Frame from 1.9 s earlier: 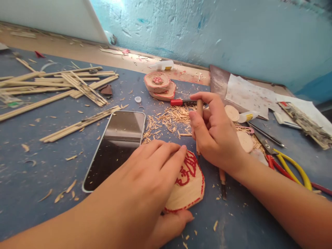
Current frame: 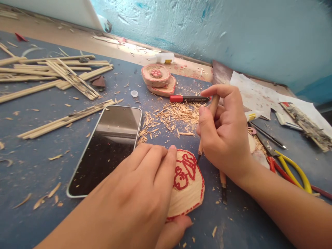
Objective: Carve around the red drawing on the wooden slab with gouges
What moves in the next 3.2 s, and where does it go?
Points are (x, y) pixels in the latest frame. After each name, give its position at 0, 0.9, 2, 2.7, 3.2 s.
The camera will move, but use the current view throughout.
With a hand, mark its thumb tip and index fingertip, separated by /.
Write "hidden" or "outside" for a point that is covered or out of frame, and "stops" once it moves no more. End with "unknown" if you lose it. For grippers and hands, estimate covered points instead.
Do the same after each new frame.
wood-handled carving gouge: (208, 126) (207, 124) (204, 124) (194, 131) (193, 130)
left hand: (177, 199)/(181, 155) (198, 220)/(178, 150) (194, 215)/(179, 155) (192, 205)/(178, 158) (191, 178)/(194, 137)
right hand: (200, 111)/(202, 99) (193, 109)/(197, 97) (196, 107)/(191, 93) (186, 113)/(179, 103) (174, 113)/(178, 105)

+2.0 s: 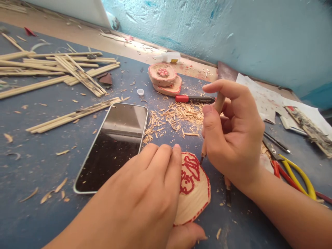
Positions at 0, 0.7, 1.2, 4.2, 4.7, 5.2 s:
wooden slab with red drawing: (188, 187) (189, 187) (189, 187) (181, 179) stops
wood-handled carving gouge: (212, 125) (200, 132) (199, 131) hidden (228, 172) (227, 163)
left hand: (198, 216)/(184, 155) (195, 206)/(182, 158) (195, 179)/(200, 138) (167, 188)/(192, 160) stops
right hand: (205, 108)/(201, 93) (192, 113)/(186, 103) (180, 113)/(184, 105) unknown

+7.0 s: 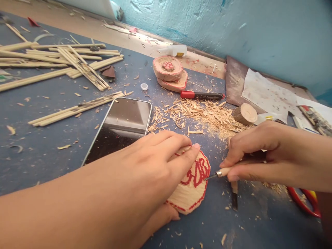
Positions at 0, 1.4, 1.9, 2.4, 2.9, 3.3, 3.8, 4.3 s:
wooden slab with red drawing: (186, 180) (186, 180) (186, 179) (186, 180) (186, 180) (189, 181) (187, 181) (199, 218)
wood-handled carving gouge: (230, 170) (231, 176) (231, 177) (230, 172) (225, 170) (222, 168) (231, 187) (241, 209)
left hand: (171, 188)/(197, 158) (169, 188)/(197, 156) (174, 188)/(197, 158) (174, 188)/(198, 159) (171, 187)/(198, 163) (171, 186)/(197, 162) (178, 190)/(197, 159) outside/(196, 164)
right hand: (224, 179)/(228, 182) (230, 189)/(239, 192) (226, 179)/(238, 197) (227, 190)/(229, 187) unknown

